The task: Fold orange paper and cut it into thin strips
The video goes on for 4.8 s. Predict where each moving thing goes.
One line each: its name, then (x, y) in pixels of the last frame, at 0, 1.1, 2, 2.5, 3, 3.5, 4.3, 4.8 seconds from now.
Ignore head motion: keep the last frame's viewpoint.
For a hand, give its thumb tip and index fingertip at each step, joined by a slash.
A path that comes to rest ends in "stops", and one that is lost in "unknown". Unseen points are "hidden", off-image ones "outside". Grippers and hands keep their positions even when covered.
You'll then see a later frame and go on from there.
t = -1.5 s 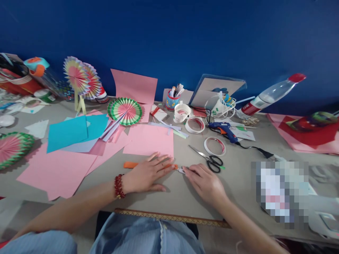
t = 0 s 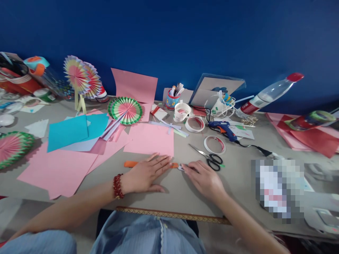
small craft knife: (184, 168) (187, 166) (182, 168) (181, 171) (179, 169) (177, 169) stops
left hand: (166, 193)/(174, 163) (166, 193)/(173, 160) (166, 193)/(174, 162) (166, 193)/(174, 162) (158, 195)/(168, 164) (159, 196)/(168, 163) (157, 192)/(166, 161) (155, 195)/(164, 164)
right hand: (188, 171)/(181, 166) (192, 169)/(185, 164) (185, 171)/(179, 167) (186, 173)/(180, 169) (184, 172)/(178, 168) (181, 172)/(176, 169) (179, 171)/(174, 171) (178, 172)/(174, 171)

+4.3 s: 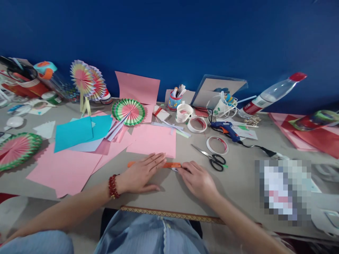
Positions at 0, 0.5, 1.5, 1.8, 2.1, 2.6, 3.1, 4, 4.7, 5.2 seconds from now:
folded orange paper: (157, 164) (157, 165) (161, 165) (162, 165) (162, 165) (163, 165) (169, 164) stops

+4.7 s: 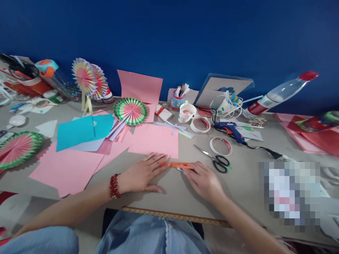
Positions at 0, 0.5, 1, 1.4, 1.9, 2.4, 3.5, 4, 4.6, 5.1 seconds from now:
small craft knife: (182, 169) (178, 170) (178, 170) (176, 170) (173, 169) (172, 170) (166, 168) (177, 168) (175, 168) (173, 169)
right hand: (187, 171)/(183, 172) (184, 172)/(179, 171) (183, 172)/(178, 171) (181, 173)/(175, 169) (179, 172)/(174, 169) (178, 172)/(171, 169) (172, 171)/(167, 169) (182, 170)/(178, 169) (181, 171)/(176, 169) (179, 171)/(173, 169)

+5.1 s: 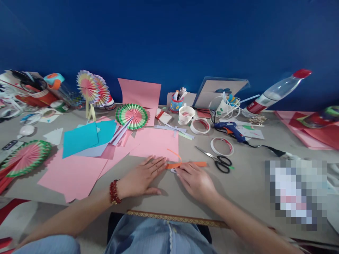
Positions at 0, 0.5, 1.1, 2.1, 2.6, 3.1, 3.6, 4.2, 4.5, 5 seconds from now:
small craft knife: (175, 171) (174, 170) (171, 171) (171, 171) (171, 170) (169, 171) (166, 171) (200, 166) (211, 160) (225, 157)
thin curled orange paper strip: (174, 152) (174, 152) (174, 152) (174, 152) (174, 152) (174, 152) (174, 152) (174, 152) (165, 143) (169, 144)
left hand: (164, 195)/(170, 164) (155, 191)/(165, 164) (156, 190)/(165, 163) (149, 167)/(163, 165) (148, 165)/(160, 166) (148, 165)/(160, 166) (147, 165)/(160, 165) (162, 170)/(160, 165) (154, 144)/(155, 142) (172, 169)/(173, 164)
right hand: (181, 173)/(176, 171) (179, 173)/(174, 171) (176, 174)/(171, 172) (177, 175)/(171, 172) (177, 174)/(171, 171) (175, 174)/(169, 171) (173, 173)/(168, 171) (204, 170)/(198, 162) (211, 164)/(207, 157) (223, 160)/(221, 154)

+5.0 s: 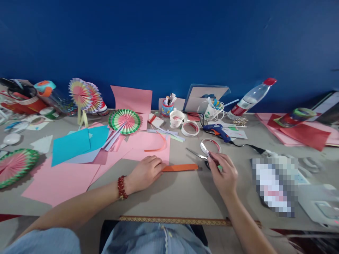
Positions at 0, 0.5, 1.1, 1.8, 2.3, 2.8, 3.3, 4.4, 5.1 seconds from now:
folded orange paper: (175, 168) (164, 166) (151, 185) (154, 174) (159, 171) (156, 173) (150, 172) stops
small craft knife: (211, 157) (206, 159) (203, 159) (201, 160) (189, 168) (189, 171) (185, 170) (183, 172) (181, 171)
left hand: (164, 171)/(165, 166) (150, 168)/(155, 168) (147, 168)/(153, 170) (150, 174)/(163, 163) (158, 176)/(170, 165) (162, 174)/(169, 168) (168, 192)/(175, 171) (169, 198)/(175, 168) (165, 199)/(170, 166)
right hand: (210, 159)/(208, 154) (205, 161)/(201, 155) (203, 161)/(200, 156) (201, 162)/(198, 157) (192, 169)/(186, 164) (193, 172)/(185, 168) (189, 172)/(183, 168) (188, 173)/(181, 169) (185, 173)/(178, 170)

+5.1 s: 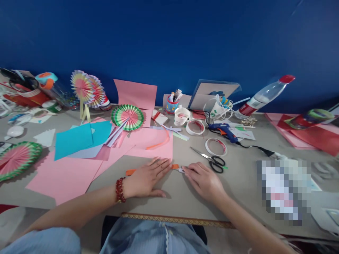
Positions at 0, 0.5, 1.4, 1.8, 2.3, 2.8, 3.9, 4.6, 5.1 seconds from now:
folded orange paper: (153, 169) (153, 169) (166, 168) (169, 167) (170, 167) (169, 167) (165, 168) (164, 169) (161, 169)
small craft knife: (184, 171) (182, 172) (178, 172) (177, 171) (176, 172) (174, 172) (172, 172) (169, 174) (166, 174)
left hand: (167, 198)/(173, 165) (167, 198)/(173, 165) (163, 192)/(172, 163) (159, 199)/(170, 169) (160, 197)/(170, 169) (160, 199)/(169, 166) (155, 195)/(164, 166) (154, 198)/(163, 166) (151, 197)/(161, 166)
right hand: (188, 173)/(182, 170) (186, 175)/(180, 171) (183, 174)/(178, 172) (182, 174)/(177, 171) (181, 175)/(177, 173) (181, 176)/(175, 174) (177, 175)/(172, 173) (174, 177)/(169, 174) (172, 178)/(168, 177)

